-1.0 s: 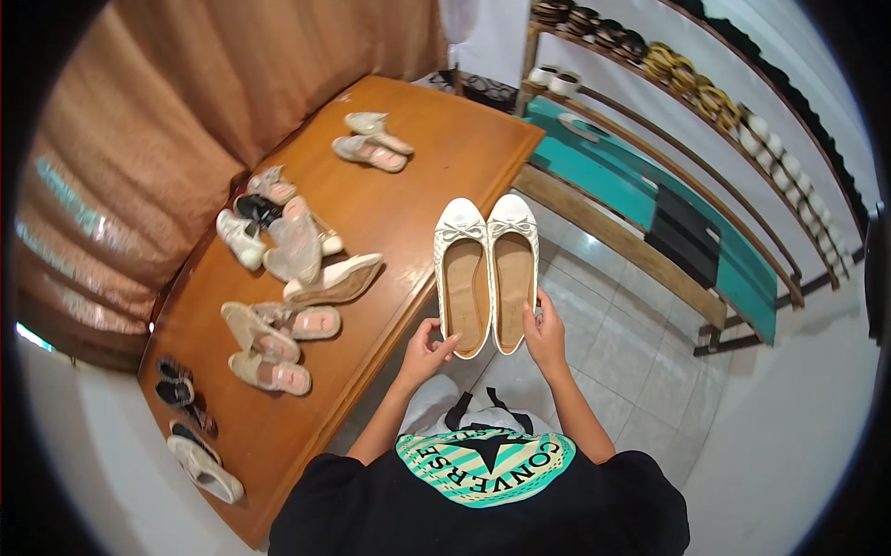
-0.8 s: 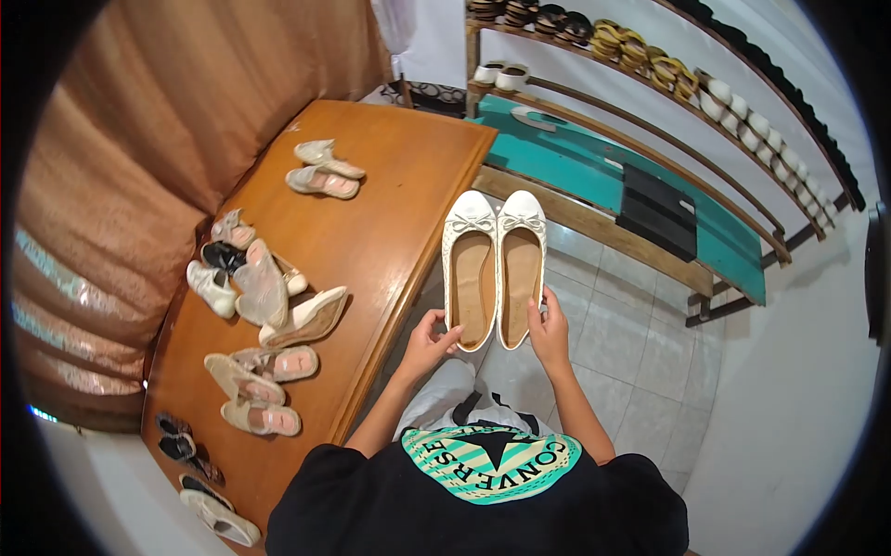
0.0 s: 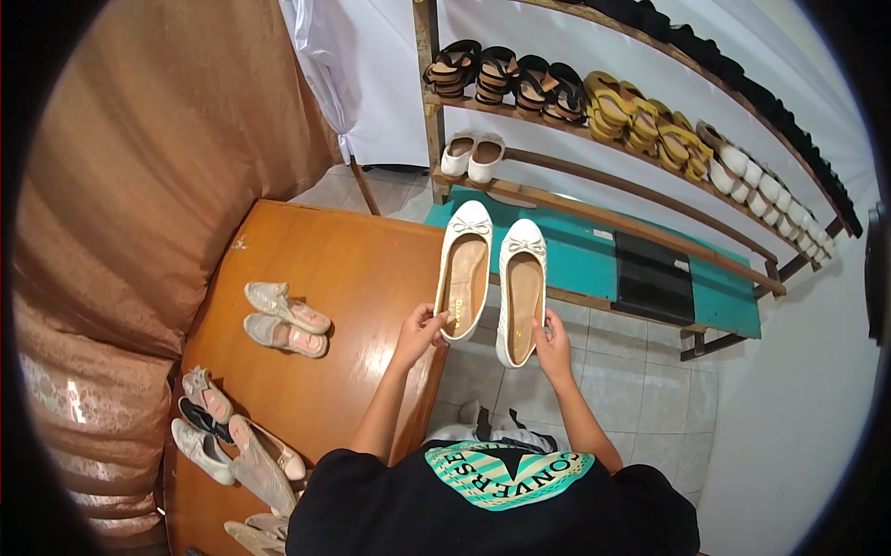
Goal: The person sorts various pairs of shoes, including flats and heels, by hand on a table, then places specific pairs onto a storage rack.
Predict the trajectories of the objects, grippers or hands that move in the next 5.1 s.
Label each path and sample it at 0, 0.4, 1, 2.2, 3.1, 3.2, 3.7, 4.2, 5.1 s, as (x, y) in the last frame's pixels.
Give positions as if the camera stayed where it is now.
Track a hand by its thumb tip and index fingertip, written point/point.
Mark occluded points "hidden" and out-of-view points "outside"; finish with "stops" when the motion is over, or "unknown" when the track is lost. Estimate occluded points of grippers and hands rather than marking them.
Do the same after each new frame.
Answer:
white ballet flat with bow: (464, 270) (451, 192) (455, 142) (458, 148) stops
white ballet flat with bow: (522, 292) (512, 246) (522, 196) hidden (517, 168) (512, 158) (488, 147) (485, 148) (468, 140)
left hand: (445, 312)/(444, 313) (431, 202)/(429, 216) (447, 124)/(445, 142) (454, 125)/(446, 142) (446, 130)/(440, 149) (446, 130)/(440, 150) (438, 136)/(435, 145) (487, 177)/(443, 151) (464, 192)/(417, 179)
right hand: (536, 323)/(541, 308) (527, 273)/(529, 264) (535, 220)/(536, 214) unknown

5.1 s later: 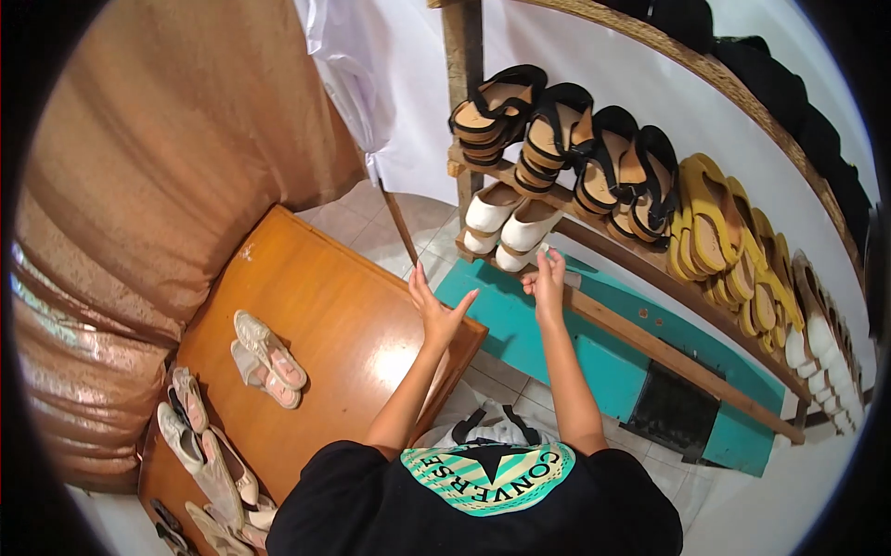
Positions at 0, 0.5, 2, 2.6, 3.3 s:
white lace-up sneaker: (181, 436) (181, 436) (181, 436) (181, 437) (183, 538)
left hand: (475, 293)/(417, 264) (361, 363)/(324, 355) outside (226, 547)/(215, 546) outside
right hand: (539, 251)/(543, 250) (401, 337)/(404, 316) (223, 537)/(215, 530) (200, 463)/(199, 450) outside/(213, 553)

